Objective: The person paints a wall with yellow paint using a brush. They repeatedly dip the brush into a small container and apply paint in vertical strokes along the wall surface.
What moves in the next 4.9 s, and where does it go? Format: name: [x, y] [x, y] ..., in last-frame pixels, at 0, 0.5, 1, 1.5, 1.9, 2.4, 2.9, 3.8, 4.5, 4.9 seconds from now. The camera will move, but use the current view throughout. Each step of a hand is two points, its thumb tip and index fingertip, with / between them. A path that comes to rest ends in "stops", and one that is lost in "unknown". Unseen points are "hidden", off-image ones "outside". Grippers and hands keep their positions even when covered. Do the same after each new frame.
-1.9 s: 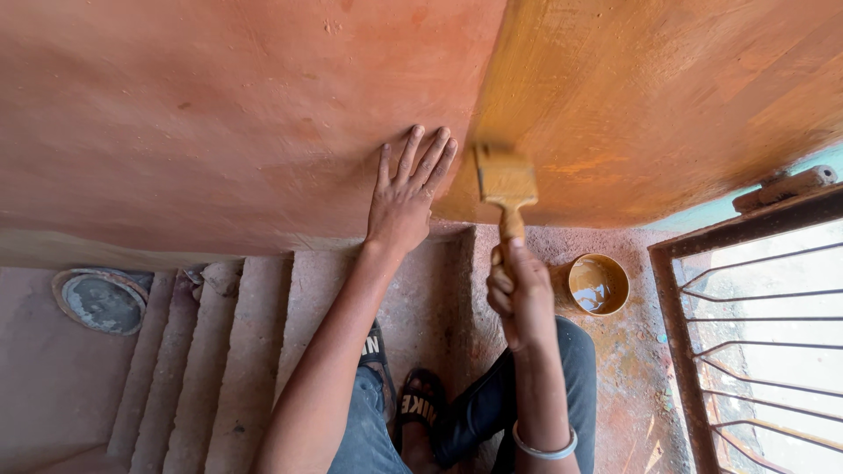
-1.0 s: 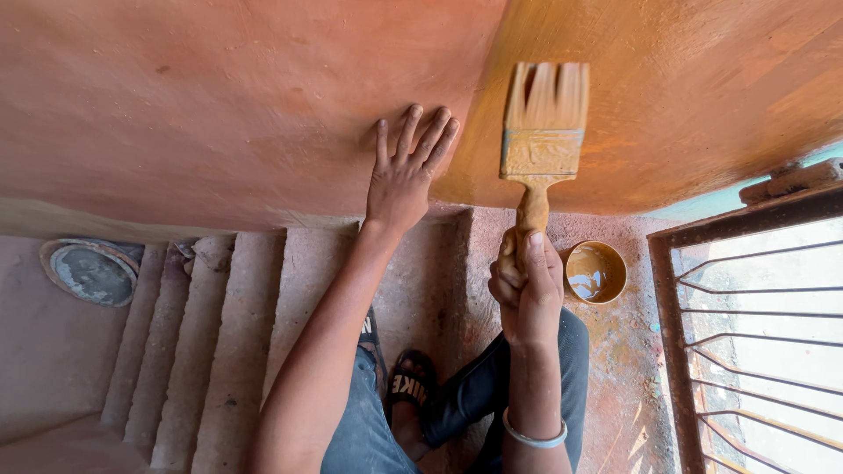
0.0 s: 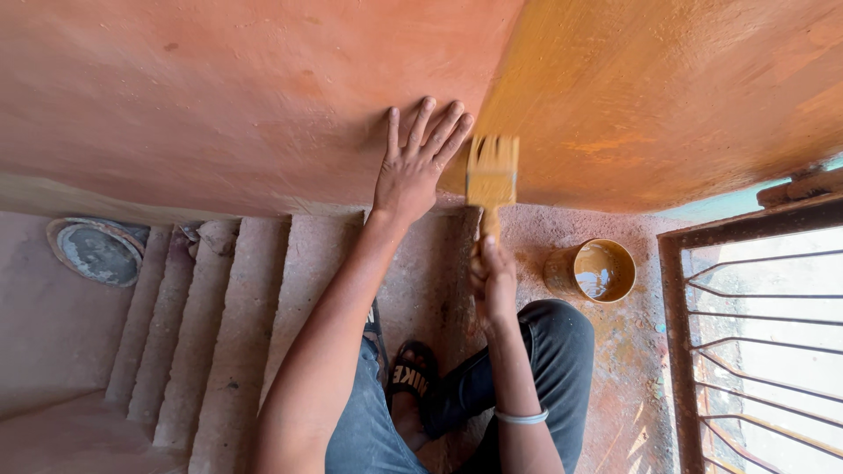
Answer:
wide paintbrush coated in yellow paint: [490, 204] [532, 196] [475, 230] [508, 201] [486, 220] [491, 217] [566, 191] [613, 161] [510, 184] [496, 197]
right hand: [491, 238]/[478, 253] [535, 245]/[510, 259] [477, 251]/[468, 268] [508, 230]/[494, 247] [490, 246]/[477, 258] [493, 248]/[482, 259] [559, 247]/[529, 251] [598, 227]/[560, 230] [519, 233]/[500, 244] [495, 231]/[484, 244]

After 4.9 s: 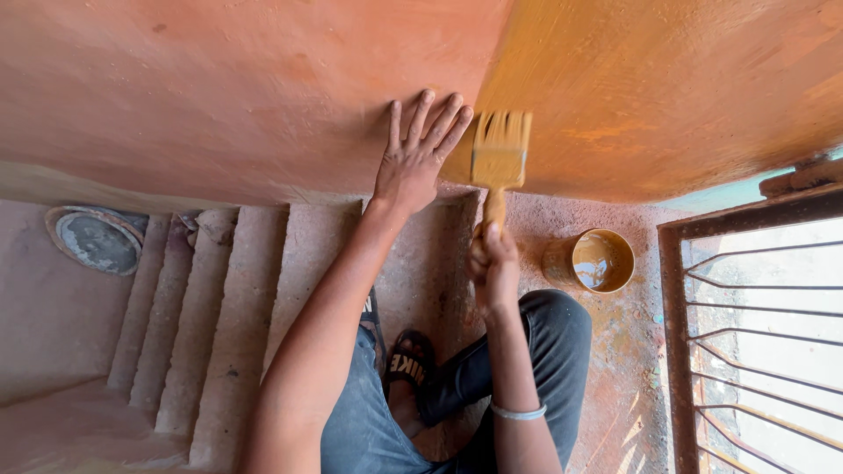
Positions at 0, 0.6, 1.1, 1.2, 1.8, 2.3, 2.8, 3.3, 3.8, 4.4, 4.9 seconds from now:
wide paintbrush coated in yellow paint: [497, 188] [542, 167] [470, 229] [479, 209] [473, 227] [549, 189] [493, 219] [518, 207] [522, 199] [557, 220] [500, 216]
left hand: [416, 154]/[468, 108] [416, 149]/[470, 108] [418, 150]/[472, 112] [419, 148]/[467, 105] [432, 157]/[466, 104] [431, 160]/[465, 103] [439, 175]/[477, 126] [442, 208]/[457, 168] [447, 203]/[457, 171] [450, 195]/[455, 156] [450, 196]/[454, 159]
right hand: [495, 223]/[484, 236] [548, 226]/[517, 236] [474, 246]/[464, 257] [483, 229]/[473, 243] [477, 245]/[468, 256] [550, 233]/[524, 241] [499, 237]/[488, 251] [523, 236]/[512, 250] [525, 240]/[507, 247] [538, 238]/[532, 240] [491, 242]/[497, 240]

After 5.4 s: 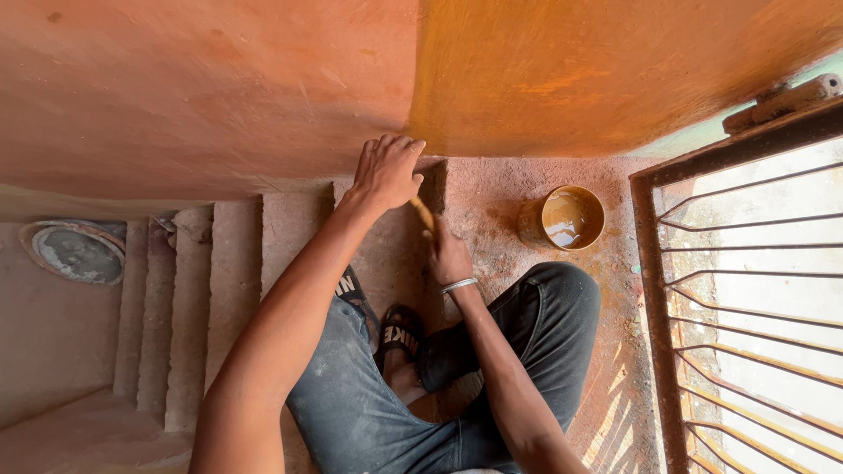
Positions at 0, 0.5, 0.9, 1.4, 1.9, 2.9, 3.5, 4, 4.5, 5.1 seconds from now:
wide paintbrush coated in yellow paint: [419, 205] [513, 200] [448, 195] [438, 192] [510, 198] [418, 196] [415, 206] [448, 189] [516, 201] [520, 197]
right hand: [428, 228]/[438, 215] [488, 218]/[495, 223] [448, 226]/[459, 226] [440, 227]/[450, 227] [487, 219]/[495, 222] [430, 229]/[442, 225] [425, 232]/[436, 227] [446, 225]/[453, 224] [500, 214]/[511, 218] [497, 217]/[511, 216]

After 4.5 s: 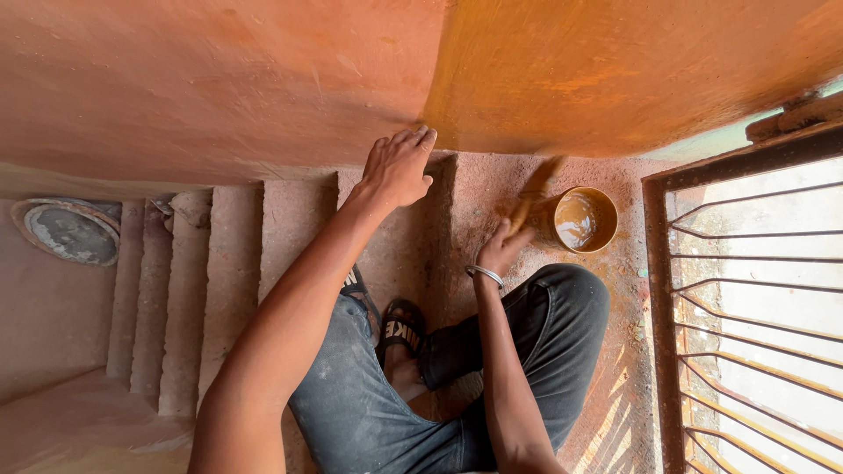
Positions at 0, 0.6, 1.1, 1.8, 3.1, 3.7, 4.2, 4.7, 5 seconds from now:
wide paintbrush coated in yellow paint: [526, 200] [529, 196] [466, 188] [518, 181] [495, 178] [447, 175] [430, 183] [521, 178] [433, 172]
left hand: [424, 178]/[427, 127] [424, 176]/[428, 126] [425, 176]/[430, 124] [427, 171]/[435, 124] [416, 151]/[422, 115] [422, 148]/[429, 113] [426, 147]/[436, 112] [426, 145]/[435, 108] [425, 140]/[437, 104]
right hand: [508, 214]/[519, 217] [505, 216]/[519, 215] [461, 217]/[472, 215] [500, 213]/[505, 215] [481, 213]/[487, 215] [457, 218]/[466, 215] [439, 224]/[447, 224] [496, 212]/[502, 217] [450, 220]/[458, 219]

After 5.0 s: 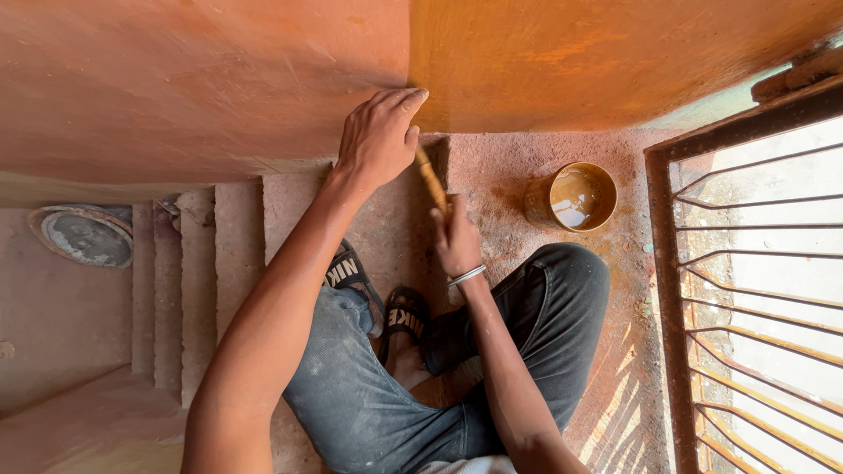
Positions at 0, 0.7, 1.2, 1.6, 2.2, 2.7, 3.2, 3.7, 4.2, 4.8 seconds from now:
wide paintbrush coated in yellow paint: [423, 159] [412, 173] [458, 155] [542, 168] [519, 156] [424, 157] [477, 147] [572, 164] [514, 145] [441, 151]
left hand: [410, 127]/[420, 89] [410, 120]/[422, 89] [415, 120]/[425, 86] [412, 116]/[422, 84] [411, 114]/[421, 80] [412, 105]/[426, 75] [417, 105]/[432, 74] [419, 103]/[434, 71] stops
right hand: [444, 207]/[451, 206] [427, 212]/[437, 201] [454, 200]/[464, 198] [509, 193]/[516, 199] [499, 192]/[505, 194] [442, 210]/[450, 206] [472, 197]/[480, 195] [534, 192]/[545, 189] [501, 188]/[508, 188] [460, 201]/[475, 197]

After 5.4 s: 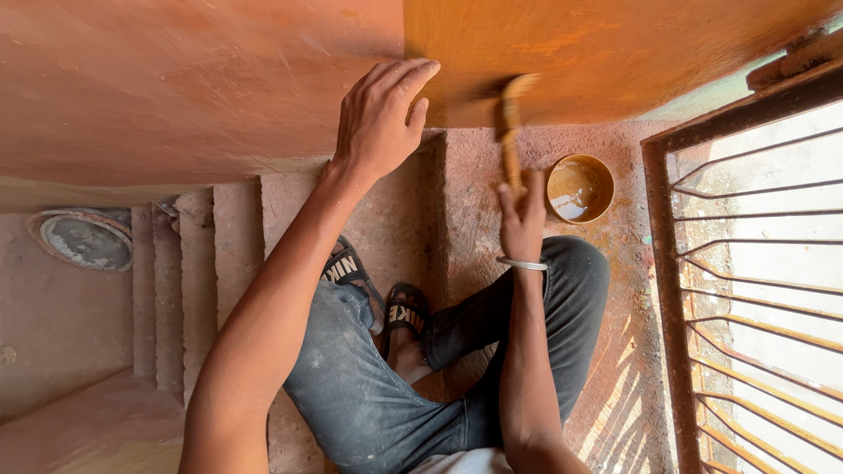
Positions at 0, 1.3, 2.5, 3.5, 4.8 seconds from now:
wide paintbrush coated in yellow paint: [508, 140] [587, 142] [429, 144] [618, 144] [465, 136]
right hand: [504, 185]/[513, 184] [559, 178]/[564, 180] [456, 199]/[468, 199] [585, 178]/[591, 182] [481, 193]/[492, 188]

